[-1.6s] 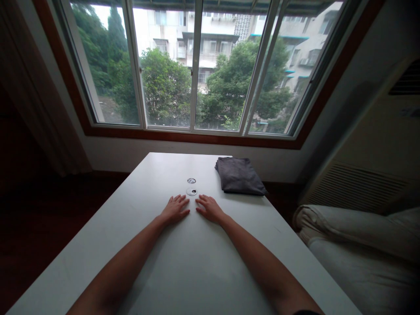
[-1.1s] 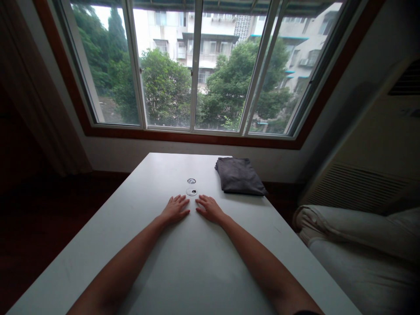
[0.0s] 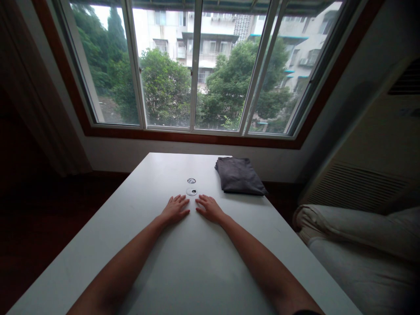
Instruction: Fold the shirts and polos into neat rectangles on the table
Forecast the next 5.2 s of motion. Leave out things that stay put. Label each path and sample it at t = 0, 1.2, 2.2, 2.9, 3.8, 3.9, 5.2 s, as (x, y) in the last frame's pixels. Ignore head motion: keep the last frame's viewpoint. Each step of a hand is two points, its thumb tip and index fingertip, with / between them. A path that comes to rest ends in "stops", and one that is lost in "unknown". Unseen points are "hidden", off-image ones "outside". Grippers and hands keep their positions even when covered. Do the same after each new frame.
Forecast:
grey shirt: (239, 176) (239, 176) (240, 174) (239, 172) (209, 209) (209, 208) (206, 231)
left hand: (189, 211)/(190, 201) (189, 211)/(190, 201) (187, 209)/(189, 201) (187, 210)/(189, 201) (192, 206)/(194, 206) (193, 203)/(194, 200) (210, 298)/(217, 279)
right hand: (197, 209)/(195, 201) (197, 209)/(195, 201) (227, 179)/(230, 176) (232, 172)/(231, 173) (218, 193)/(220, 191) (215, 198)/(217, 195) (208, 192)/(215, 186)

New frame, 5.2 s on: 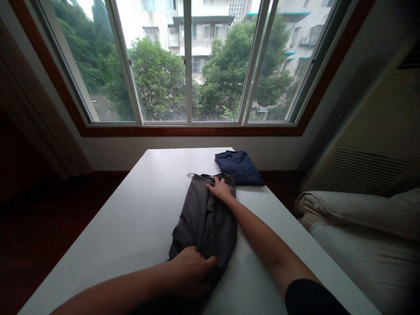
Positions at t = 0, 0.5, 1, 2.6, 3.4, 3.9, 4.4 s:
grey shirt: (205, 227) (191, 235) (103, 223) (147, 161) stops
navy blue polo shirt: (238, 167) (238, 167) (238, 167) (184, 212) (109, 242) (106, 232) (110, 218)
left hand: (211, 293)/(218, 274) (163, 295)/(168, 289) (80, 234)/(81, 235) (172, 224)/(177, 203) unknown
right hand: (207, 186)/(215, 180) (195, 187)/(195, 186) (167, 155)/(168, 148) (192, 187)/(192, 189) (180, 168)/(183, 168) (197, 163)/(197, 163) (223, 169)/(225, 167)

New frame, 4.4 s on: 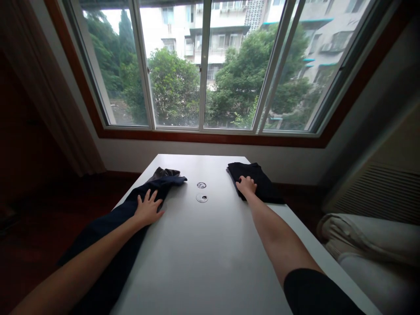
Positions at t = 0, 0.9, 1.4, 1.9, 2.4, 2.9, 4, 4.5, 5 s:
black polo shirt: (256, 182) (201, 252) (203, 263) (154, 244) (119, 230) (119, 230) (119, 230) (119, 230) hidden
black shirt: hidden (256, 186) (256, 186) (256, 186) (256, 186) (255, 183) (199, 259) (99, 265) (123, 240)
left hand: (163, 212)/(163, 202) (187, 230)/(195, 212) outside unknown
right hand: (238, 182)/(240, 180) (218, 219)/(213, 218) (206, 211)/(208, 209) (178, 161)/(178, 162) (226, 181)/(228, 180) (247, 174)/(246, 177) (228, 213)/(229, 212) (198, 177)/(202, 182) (202, 180)/(203, 181)

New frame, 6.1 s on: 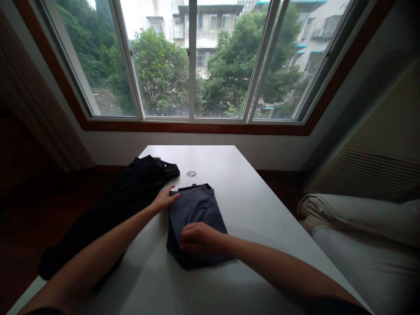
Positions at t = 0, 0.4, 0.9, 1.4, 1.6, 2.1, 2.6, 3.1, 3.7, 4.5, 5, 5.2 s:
slate blue shirt: (197, 219) (197, 229) (179, 256) (108, 216) (115, 211) (113, 216) stops
left hand: (178, 195)/(176, 187) (198, 270)/(200, 276) unknown
right hand: (183, 248)/(186, 250) (208, 185)/(208, 185) (189, 196)/(191, 195) (176, 162)/(177, 161) (181, 183)/(182, 184) (204, 202)/(201, 196) (205, 200)/(203, 194) (206, 202)/(204, 196) (208, 207)/(204, 199) (204, 205)/(202, 197) (194, 203)/(194, 191) (195, 203)/(195, 192)

